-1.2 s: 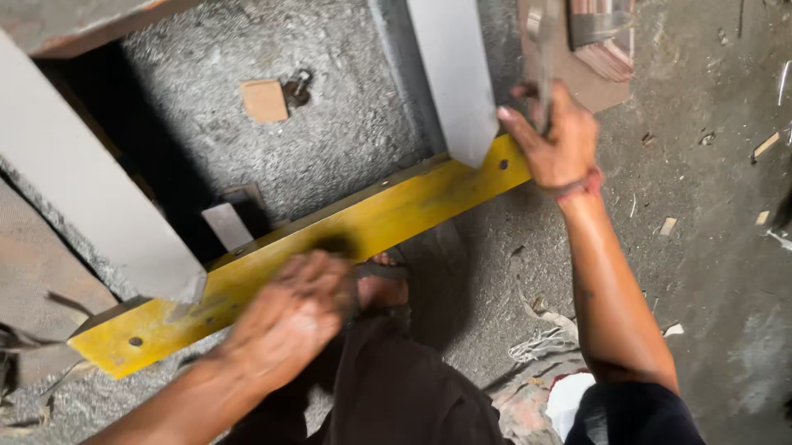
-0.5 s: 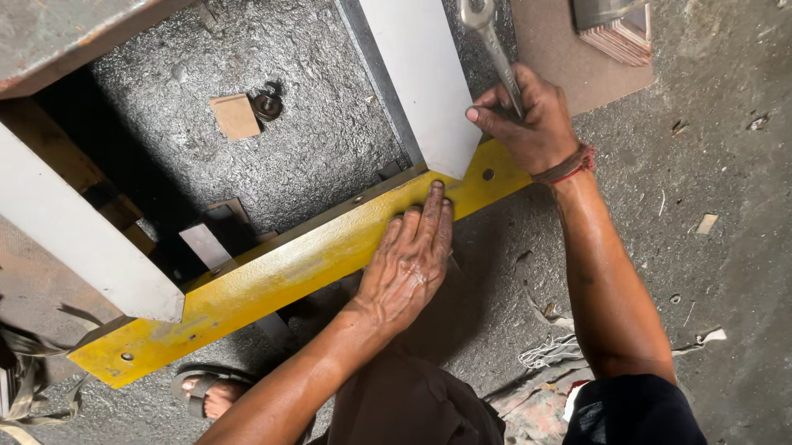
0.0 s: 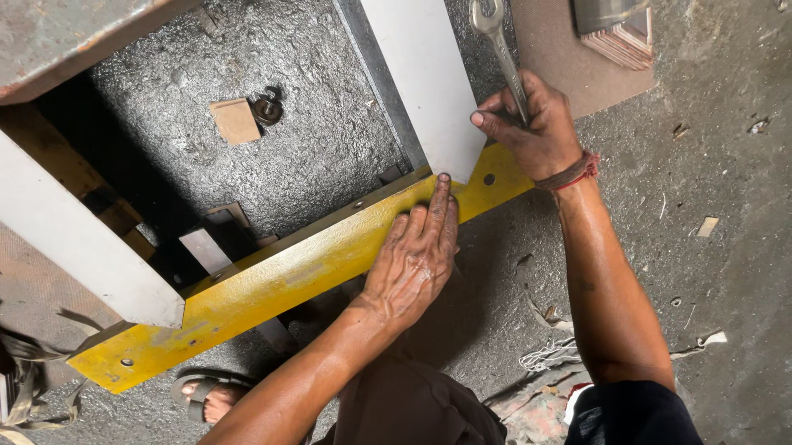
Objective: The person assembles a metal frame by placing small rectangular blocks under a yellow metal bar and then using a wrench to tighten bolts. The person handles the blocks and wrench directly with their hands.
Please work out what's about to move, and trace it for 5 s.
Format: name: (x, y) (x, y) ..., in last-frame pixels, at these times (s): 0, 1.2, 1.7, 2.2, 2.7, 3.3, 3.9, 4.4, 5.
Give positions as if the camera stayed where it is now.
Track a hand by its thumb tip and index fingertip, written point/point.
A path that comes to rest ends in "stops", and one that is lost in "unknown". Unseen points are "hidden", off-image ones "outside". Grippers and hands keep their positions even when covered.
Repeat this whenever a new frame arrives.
steel open-end wrench: (505, 59) (516, 3) outside outside outside (526, 228) (514, 233) outside outside
long pointed silver metal strip: (422, 72) outside outside outside (420, 25) (420, 25) (420, 25) (420, 25) outside
left hand: (445, 248)/(446, 199) (422, 232)/(429, 201) (448, 218)/(443, 195) (469, 209)/(470, 193) (448, 231)/(446, 202) (438, 233)/(443, 200) (439, 242)/(445, 202) (448, 246)/(447, 216) (478, 218)/(473, 196)
right hand: (478, 117)/(505, 113) (475, 66)/(502, 67) outside outside outside (533, 257)/(561, 259) (525, 255)/(548, 251) outside outside

